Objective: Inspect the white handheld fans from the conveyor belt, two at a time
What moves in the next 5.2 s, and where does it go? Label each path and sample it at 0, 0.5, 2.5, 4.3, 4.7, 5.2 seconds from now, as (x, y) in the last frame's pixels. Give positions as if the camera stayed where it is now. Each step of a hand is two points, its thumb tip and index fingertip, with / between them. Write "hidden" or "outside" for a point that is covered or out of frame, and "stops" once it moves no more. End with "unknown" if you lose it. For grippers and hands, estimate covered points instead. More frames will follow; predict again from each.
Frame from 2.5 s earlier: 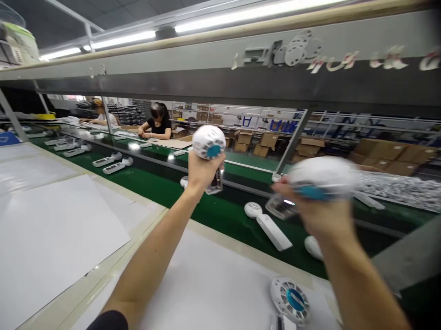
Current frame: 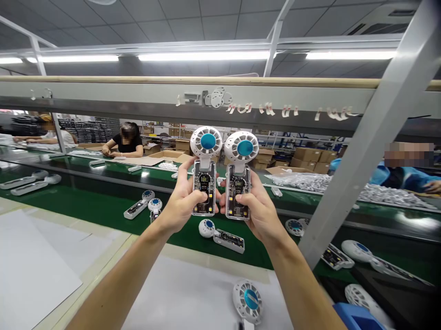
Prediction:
white handheld fan: (205, 171) (200, 170) (169, 179) (157, 216) stops
white handheld fan: (239, 174) hidden hidden (178, 227) stops
white handheld fan: (222, 237) (222, 237) (222, 237) (97, 216) (138, 168) (184, 172)
white handheld fan: (303, 233) (303, 233) (303, 233) (212, 223) (220, 177) (250, 169)
left hand: (210, 193)/(197, 158) (210, 194)/(196, 159) (189, 178)/(182, 178) (102, 211)/(90, 216) (136, 179)/(144, 175) (194, 183)/(192, 168)

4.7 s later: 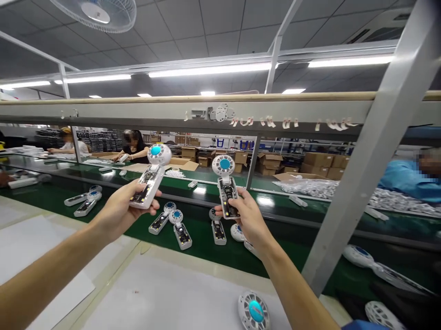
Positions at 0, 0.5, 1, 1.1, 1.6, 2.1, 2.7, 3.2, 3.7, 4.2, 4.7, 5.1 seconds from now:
white handheld fan: (151, 177) (194, 180) (202, 184) (202, 185) (199, 185) (196, 186) (197, 188) (155, 188) (192, 223) (152, 213) stops
white handheld fan: (226, 186) (254, 177) (226, 187) (226, 188) (217, 187) (210, 189) (212, 189) (216, 212) (218, 220) (170, 217) stops
white handheld fan: (218, 227) (218, 227) (218, 227) (218, 227) (218, 227) (218, 227) (218, 227) (218, 227) (218, 227) (218, 227) (123, 201) (119, 190)
white handheld fan: (244, 238) (244, 238) (244, 238) (244, 238) (244, 238) (244, 238) (244, 238) (244, 238) (244, 238) (244, 238) (136, 212) (175, 190)
left hand: (149, 188)/(156, 184) (202, 191)/(200, 176) (210, 198)/(198, 173) (212, 199)/(198, 173) (212, 200)/(198, 173) (212, 201)/(200, 175) (216, 201)/(201, 176) (181, 180)/(175, 185) (212, 220)/(208, 212) (177, 207)/(177, 210) (143, 205)/(140, 204) (147, 195)/(152, 196)
right hand: (228, 197)/(229, 190) (245, 195)/(249, 178) (237, 199)/(242, 174) stops

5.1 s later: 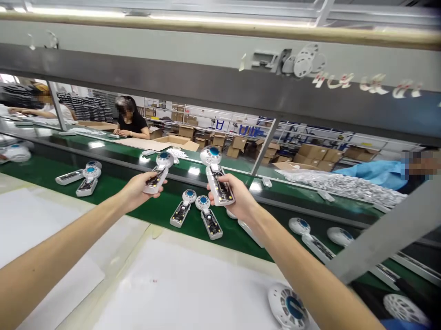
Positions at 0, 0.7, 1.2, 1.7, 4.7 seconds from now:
white handheld fan: (158, 173) hidden hidden hidden (279, 242)
white handheld fan: (217, 176) (436, 189) (393, 183) (370, 185) (216, 207)
white handheld fan: (246, 226) (246, 226) (246, 226) (246, 226) (144, 195)
left hand: (157, 176)/(163, 178) (283, 189)/(250, 149) (282, 198)/(246, 157) (266, 198)/(241, 156) (161, 185)/(157, 186)
right hand: (215, 180)/(210, 182) (308, 198)/(307, 158) (302, 196)/(302, 159) (299, 204)/(296, 162) (187, 215)/(190, 214)

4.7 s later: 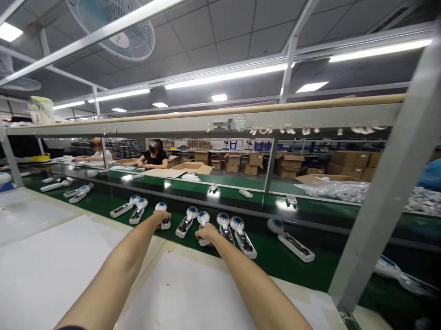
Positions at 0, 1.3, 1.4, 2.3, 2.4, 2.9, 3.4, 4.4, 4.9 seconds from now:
white handheld fan: (163, 215) (228, 192) (228, 191) (227, 192) (227, 192) (229, 194) (229, 192) (228, 195) (182, 203)
white handheld fan: (204, 228) (264, 196) (263, 195) (263, 197) (263, 197) (266, 196) (266, 196) (265, 198) (290, 220)
left hand: (176, 207)/(173, 208) (236, 204)/(225, 182) (236, 204)/(224, 181) (234, 203)/(224, 181) (234, 203)/(224, 181) (237, 208)/(225, 181) (236, 207)/(224, 181) (239, 205)/(226, 185) (195, 190)/(188, 190)
right hand: (197, 232)/(200, 232) (260, 208)/(264, 182) (259, 208)/(264, 182) (259, 214)/(262, 183) (259, 215)/(263, 183) (262, 210)/(265, 183) (263, 207)/(265, 183) (261, 209)/(265, 184) (282, 207)/(273, 200)

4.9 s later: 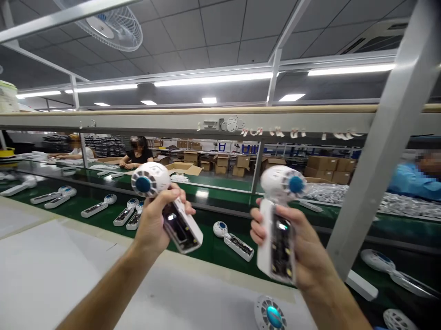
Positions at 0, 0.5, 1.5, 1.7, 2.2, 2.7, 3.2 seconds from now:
white handheld fan: (136, 217) (128, 209) (124, 204) (128, 192) (180, 192) (193, 197) (193, 198)
white handheld fan: (167, 206) (119, 196) (112, 185) stops
white handheld fan: (280, 223) (247, 210) (181, 211) stops
white handheld fan: (233, 240) (233, 240) (155, 206) (172, 193) (228, 196) (236, 201) (234, 207)
left hand: (183, 191)/(175, 192) (133, 199)/(128, 198) (133, 199)/(132, 202) (128, 193)/(133, 196) (190, 201)/(187, 187) (202, 209)/(191, 186) (199, 205)/(190, 187)
right hand: (272, 209)/(262, 202) (198, 202)/(197, 203) (148, 204)/(150, 207) (168, 191)/(166, 194) (222, 208)/(226, 180) (229, 209)/(232, 183) (223, 207)/(226, 186)

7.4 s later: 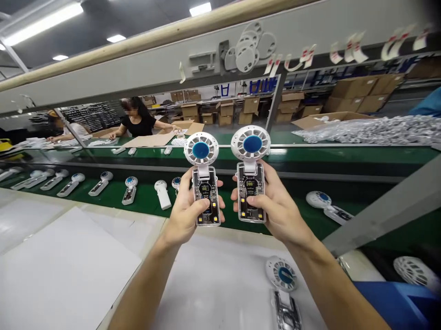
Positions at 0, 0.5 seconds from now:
white handheld fan: (204, 179) (194, 175)
left hand: (212, 199)/(201, 168) (206, 194)/(192, 166)

